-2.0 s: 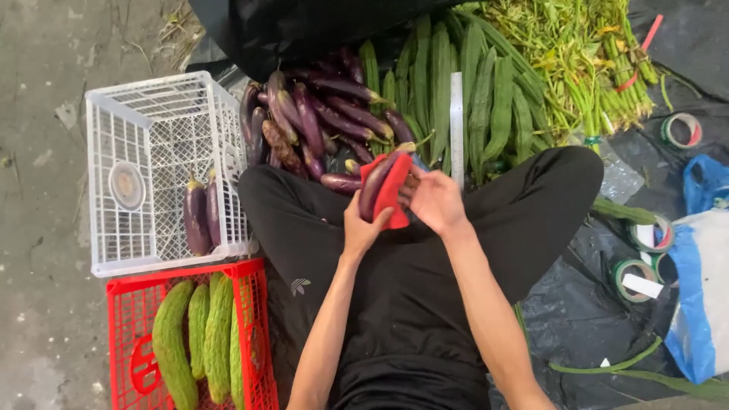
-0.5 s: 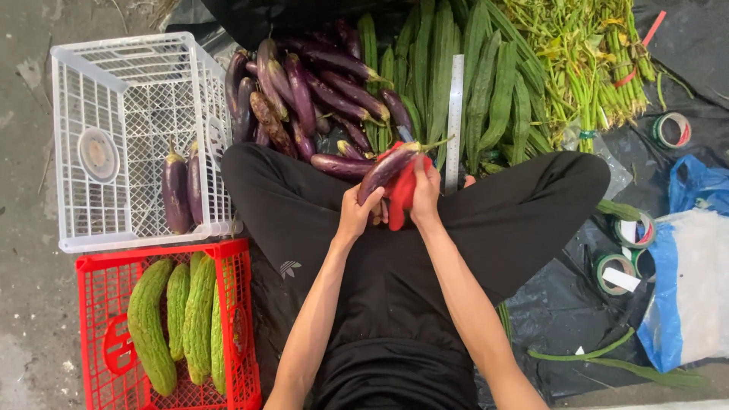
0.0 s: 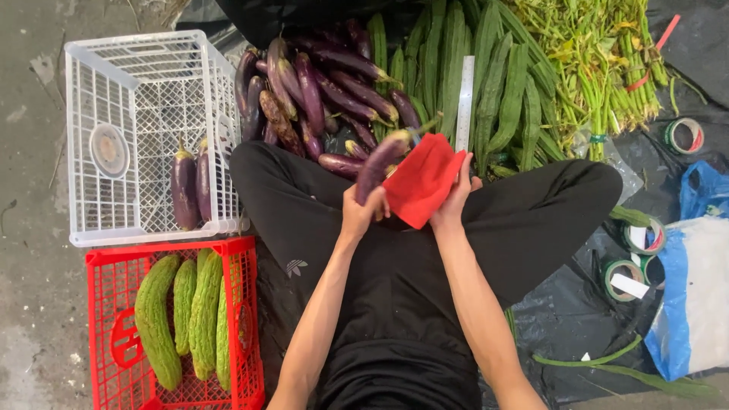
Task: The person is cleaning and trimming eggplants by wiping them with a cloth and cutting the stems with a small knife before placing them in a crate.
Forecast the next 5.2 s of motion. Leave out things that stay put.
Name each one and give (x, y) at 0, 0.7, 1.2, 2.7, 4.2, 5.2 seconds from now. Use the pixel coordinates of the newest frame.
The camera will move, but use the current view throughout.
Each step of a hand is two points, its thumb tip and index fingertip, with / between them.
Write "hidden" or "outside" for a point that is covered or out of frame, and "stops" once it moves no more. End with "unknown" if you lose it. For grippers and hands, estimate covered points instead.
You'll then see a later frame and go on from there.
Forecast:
purple eggplant with a long green stem: (380, 164) (394, 201) (398, 197) (326, 163) (365, 166) (375, 165)
red cloth: (425, 180) (419, 200) (426, 192) (421, 164) (406, 174) (405, 171)
left hand: (382, 187)/(381, 197) (392, 214)/(391, 217) (400, 203)/(399, 210) (349, 196)/(340, 173) (375, 205)/(373, 182) (385, 205)/(381, 187)
right hand: (471, 155)/(450, 162) (440, 160)/(436, 188) (445, 155)/(439, 180) (435, 159)/(437, 156) (405, 170)/(406, 164) (408, 173)/(412, 162)

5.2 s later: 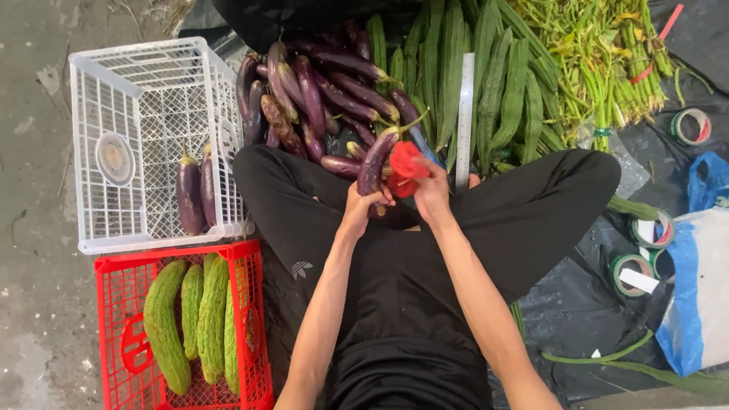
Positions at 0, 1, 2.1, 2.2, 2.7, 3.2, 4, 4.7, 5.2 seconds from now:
purple eggplant with a long green stem: (375, 162) (378, 163) (376, 189) (369, 184) (369, 182) (368, 172) (388, 193) (392, 187) (397, 191)
red cloth: (406, 167) (406, 172) (392, 168) (371, 180) (393, 156) (431, 154) (419, 179) (425, 175) (425, 175)
small blue utility knife: (423, 143) (423, 143) (423, 143) (423, 143) (423, 143) (423, 143) (423, 143) (449, 134) (452, 164)
left hand: (385, 201)/(382, 184) (392, 193)/(386, 180) (338, 176)/(386, 179) (325, 178)/(373, 178) (326, 175)/(382, 184) (353, 178)/(381, 180) (402, 194)/(383, 157) (388, 177)/(388, 164) (379, 174)/(389, 168)
right hand: (408, 169)/(412, 158) (407, 182)/(434, 146) (381, 173)/(394, 171) (362, 191)/(368, 185) (383, 164)/(391, 172) (460, 137)/(446, 127) (437, 158)/(428, 150) (438, 150)/(450, 142) (439, 197)/(448, 158)

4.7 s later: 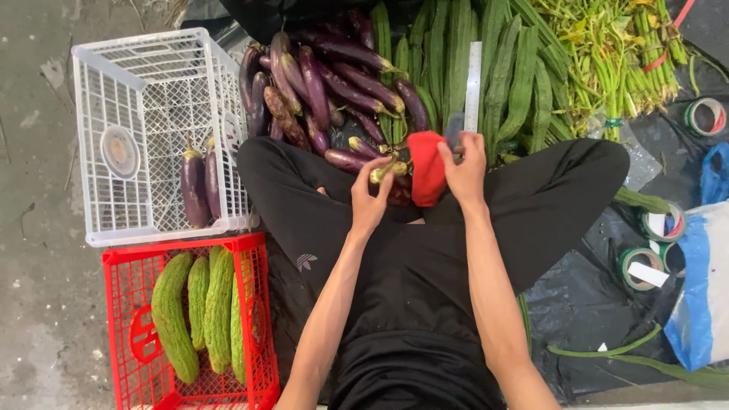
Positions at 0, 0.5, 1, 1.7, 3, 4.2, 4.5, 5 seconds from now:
purple eggplant with a long green stem: (394, 182) (399, 187) (395, 188) (396, 188) (394, 181) (399, 192) stops
small blue utility knife: (453, 131) (456, 162) (439, 165) (450, 146) (430, 172) (421, 177) stops
left hand: (391, 173)/(390, 159) (382, 169)/(392, 164) (377, 165)/(386, 161) (381, 167)/(385, 159) (388, 172)/(395, 167) (406, 179)/(403, 205) (399, 174)/(404, 203) (394, 170)/(400, 201)
right hand: (441, 145)/(454, 136) (442, 193)/(452, 152) (449, 172)/(438, 146) (450, 163)/(450, 147) (424, 177)/(440, 148) (434, 178)/(437, 164) stops

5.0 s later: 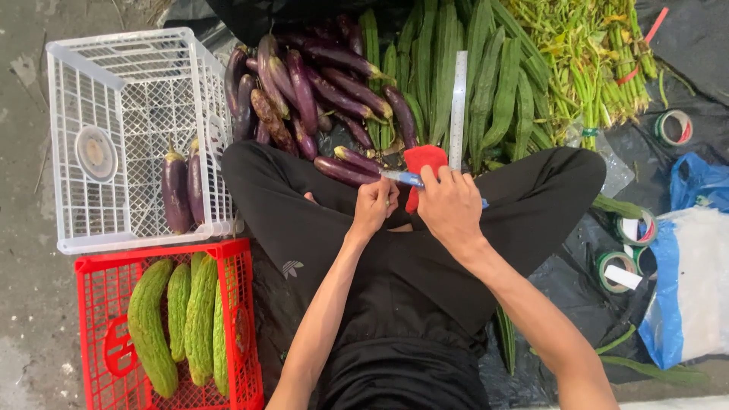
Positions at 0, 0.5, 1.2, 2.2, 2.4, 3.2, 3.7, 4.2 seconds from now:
small blue utility knife: (418, 181) (413, 181) (413, 182) (409, 178) (409, 178) (434, 169) (410, 176) (412, 176)
left hand: (386, 174)/(391, 206) (387, 176)/(391, 208) (388, 179)/(392, 208) (385, 179)/(399, 176) (384, 177)/(394, 194) (380, 176)/(386, 198) stops
right hand: (425, 183)/(428, 171) (420, 183)/(423, 171) (419, 185)/(425, 181) (418, 178)/(425, 177) (417, 175)/(424, 177) (440, 169)/(443, 170) (411, 173)/(418, 169) (414, 173)/(420, 168)

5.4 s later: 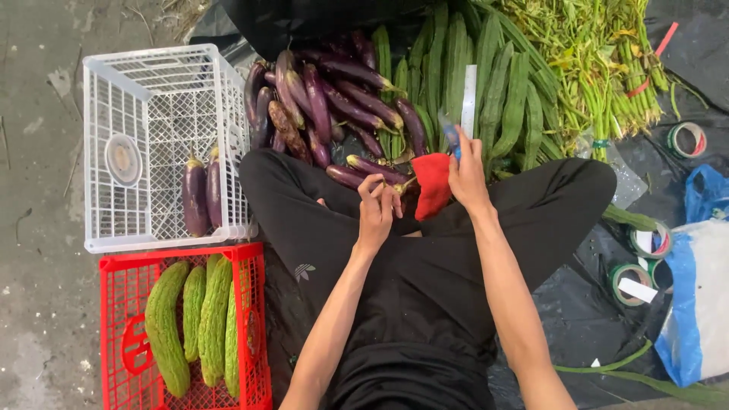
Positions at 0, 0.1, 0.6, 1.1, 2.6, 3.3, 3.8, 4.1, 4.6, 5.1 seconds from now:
small blue utility knife: (452, 138) (446, 147) (446, 145) (446, 145) (434, 184) (432, 181) (438, 180) (444, 177) (421, 177) (419, 176)
left hand: (385, 189)/(381, 176) (386, 191)/(382, 177) (385, 188)/(376, 169) (386, 185)/(395, 183) (401, 188)/(410, 195) (400, 187)/(407, 197) (396, 186)/(402, 200) (394, 185)/(401, 199) (392, 186)/(403, 198) (396, 188)/(405, 204)
right hand: (455, 157)/(457, 125) (445, 159)/(442, 131) (449, 155)/(447, 134) (438, 151)/(443, 135) (420, 187)/(421, 169) (416, 182)/(415, 171) (439, 181)/(441, 177) (434, 181)/(436, 167) (402, 184)/(410, 168) (403, 186)/(408, 169)

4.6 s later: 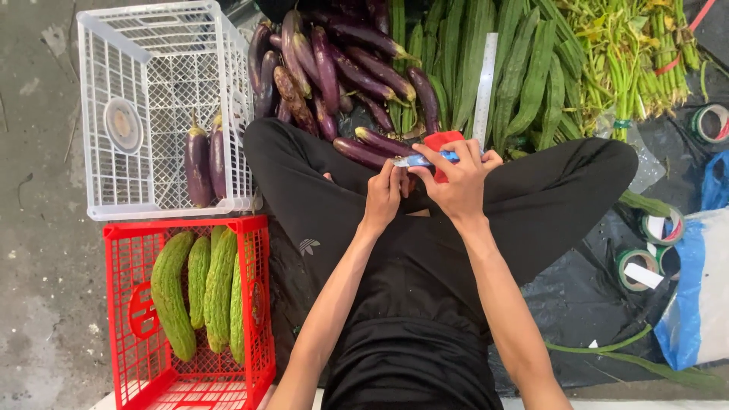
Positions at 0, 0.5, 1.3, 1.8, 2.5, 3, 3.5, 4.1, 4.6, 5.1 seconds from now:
purple eggplant with a long green stem: (406, 180) (406, 182) (410, 178) (410, 179) (409, 182) (404, 181) (387, 181) (390, 173) (421, 178) (426, 177)
red cloth: (442, 153) (442, 153) (442, 153) (442, 153) (442, 153) (438, 163) (395, 184) (414, 178) (453, 171) (462, 180)
small blue utility knife: (429, 159) (427, 159) (451, 143) (492, 117) (488, 127) (485, 147) stops
left hand: (396, 165)/(407, 179) (400, 168)/(409, 185) (404, 171)/(406, 192) (397, 170)/(397, 154) (395, 172)/(412, 177) (407, 174)/(410, 176) (388, 166)/(385, 186) (370, 166)/(368, 152) (430, 202)/(419, 180) (421, 200)/(412, 200)
right hand: (407, 164)/(416, 147) (408, 167)/(414, 148) (433, 151)/(436, 136) (479, 126)/(483, 118) (470, 132)/(489, 129) (431, 163)/(434, 128) (370, 222)/(386, 162) (389, 185)/(404, 166) (438, 146)/(438, 136) (454, 154)/(456, 157)

